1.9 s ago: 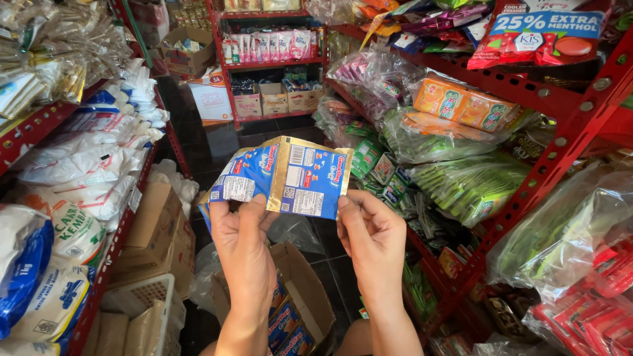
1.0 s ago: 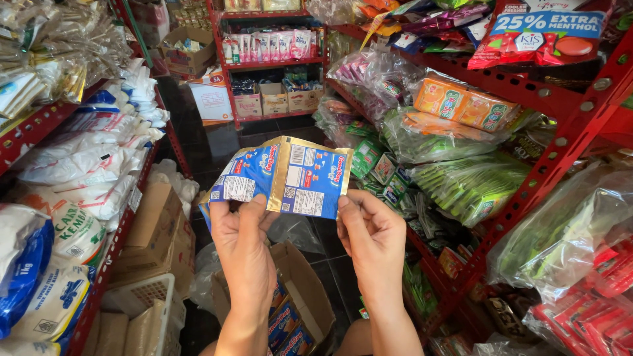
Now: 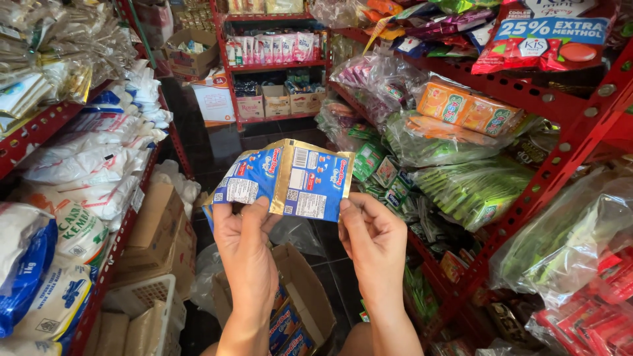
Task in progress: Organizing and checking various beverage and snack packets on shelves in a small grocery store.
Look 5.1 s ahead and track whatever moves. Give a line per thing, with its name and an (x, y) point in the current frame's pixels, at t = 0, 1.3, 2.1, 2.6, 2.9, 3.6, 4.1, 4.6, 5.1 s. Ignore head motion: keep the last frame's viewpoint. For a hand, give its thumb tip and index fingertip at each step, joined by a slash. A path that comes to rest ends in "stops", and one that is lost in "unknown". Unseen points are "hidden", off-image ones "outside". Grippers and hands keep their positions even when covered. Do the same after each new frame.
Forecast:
strip of blue Good Day coffee sachets: (281, 181) (282, 180) (284, 181) (315, 188) (343, 254) (298, 249) (287, 243) (280, 242) (281, 242)
left hand: (259, 198)/(249, 180) (260, 198)/(251, 181) (262, 198)/(253, 180) (287, 204)/(287, 197) (333, 243)/(318, 245) (282, 192)/(299, 197) (258, 186)/(272, 188) (231, 182)/(258, 187) (233, 182)/(262, 190)
right hand: (345, 204)/(335, 203) (346, 204)/(336, 202) (338, 202)/(334, 205) (355, 199)/(351, 203) (366, 196)/(360, 205) (322, 215)/(326, 203) (306, 240)/(303, 234) stops

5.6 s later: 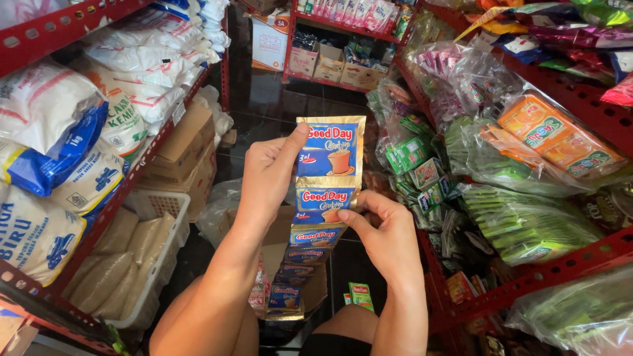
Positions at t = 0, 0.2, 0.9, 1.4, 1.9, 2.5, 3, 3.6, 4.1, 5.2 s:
strip of blue Good Day coffee sachets: (321, 206) (323, 204) (350, 220) (343, 212) (347, 211) (348, 212) (348, 212) (347, 212) (345, 212) (330, 218)
left hand: (300, 126)/(321, 148) (299, 127)/(319, 148) (355, 196)/(355, 191) (348, 175)/(354, 175) (349, 177)/(357, 174) (350, 177)/(357, 172) (350, 177)/(357, 174) (350, 177)/(357, 175) (349, 176)/(356, 174) (333, 154)/(338, 153)
right hand: (341, 214)/(340, 210) (344, 212)/(343, 206) (395, 187)/(394, 182) (371, 194)/(375, 186) (375, 194)/(382, 184) (375, 194)/(382, 185) (375, 194)/(383, 184) (375, 194)/(382, 184) (374, 193)/(380, 184) (355, 209)/(359, 200)

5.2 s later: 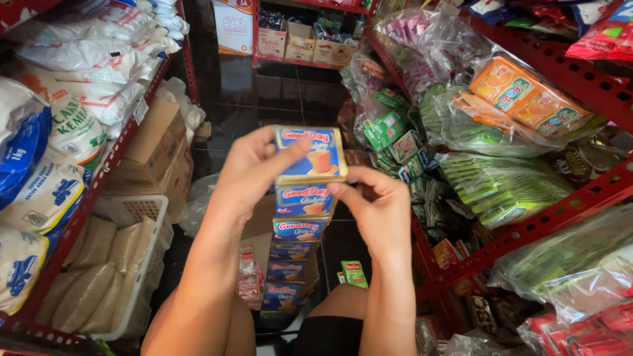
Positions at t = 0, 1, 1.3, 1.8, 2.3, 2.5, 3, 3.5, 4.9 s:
strip of blue Good Day coffee sachets: (303, 203) (307, 203) (307, 203) (325, 205) (326, 213) (322, 210) (315, 204) (312, 195) (319, 199)
left hand: (297, 137)/(304, 135) (309, 147)/(308, 126) (308, 144)/(305, 131) (325, 165)/(333, 152) (323, 165)/(329, 158) (318, 155)/(324, 151) (317, 153)/(319, 137) (311, 141)/(312, 134) (326, 166)/(325, 143)
right hand: (329, 191)/(331, 181) (331, 186)/(333, 176) (331, 186)/(334, 176) (354, 169)/(361, 159) (358, 167)/(364, 161) (342, 177)/(352, 159) (324, 193)/(326, 177) (320, 212)/(321, 197) (333, 193)/(333, 175)

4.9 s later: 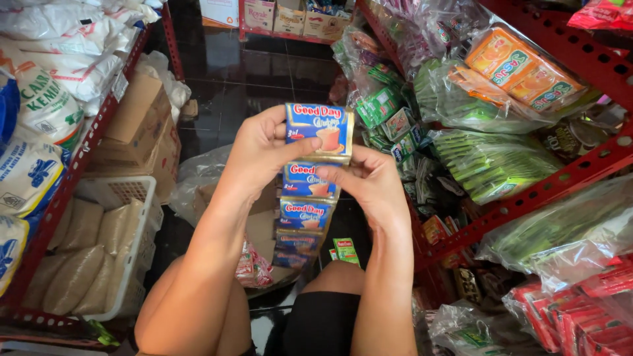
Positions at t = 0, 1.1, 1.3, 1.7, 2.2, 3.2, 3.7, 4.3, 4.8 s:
strip of blue Good Day coffee sachets: (311, 176) (327, 183) (317, 178) (301, 172) (296, 167) (284, 156) (284, 156) (281, 139) (312, 169)
left hand: (317, 142)/(316, 118) (330, 193)/(336, 178) (323, 153)/(327, 145) (293, 113)/(300, 117) (278, 100)/(289, 105) (253, 90)/(268, 97) (252, 91)/(266, 99) (274, 102)/(279, 94) (323, 180)/(326, 166)
right hand: (325, 169)/(325, 152) (355, 142)/(346, 139) (361, 143)/(341, 147) (312, 194)/(310, 184) (313, 195)/(309, 181) (307, 212)/(303, 202) (308, 218)/(305, 209) (306, 211)/(311, 175) (343, 153)/(339, 143)

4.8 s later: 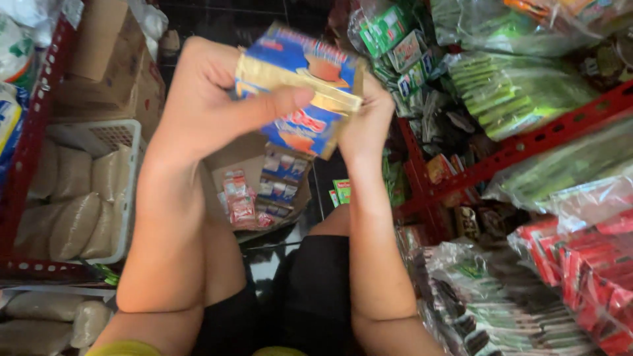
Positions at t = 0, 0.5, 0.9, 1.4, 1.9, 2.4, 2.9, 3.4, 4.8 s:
strip of blue Good Day coffee sachets: (299, 104) (336, 110) (256, 133) (234, 93) (217, 109) (213, 79) (216, 79) (206, 69) (216, 80)
short strip of green drink sachets: (341, 192) (341, 192) (341, 192) (341, 192) (352, 197) (327, 191) stops
bundle of green packets: (394, 180) (394, 180) (394, 180) (394, 180) (394, 180) (394, 180) (395, 170) (399, 172) (389, 160)
left hand: (305, 112)/(310, 94) (327, 138)/(321, 86) (221, 69)/(213, 56) (200, 72)/(194, 58) (183, 88)/(188, 74) (204, 73)/(193, 61) (207, 72)/(193, 61) (200, 66)/(188, 56) (199, 73)/(192, 63)
right hand: (337, 87)/(332, 74) (370, 114)/(374, 98) (394, 185)/(401, 175) (351, 234)/(362, 228) (341, 221)/(362, 214) (378, 182)/(402, 176) (386, 188)/(406, 182) (394, 177)/(409, 178) (378, 175)/(393, 172)

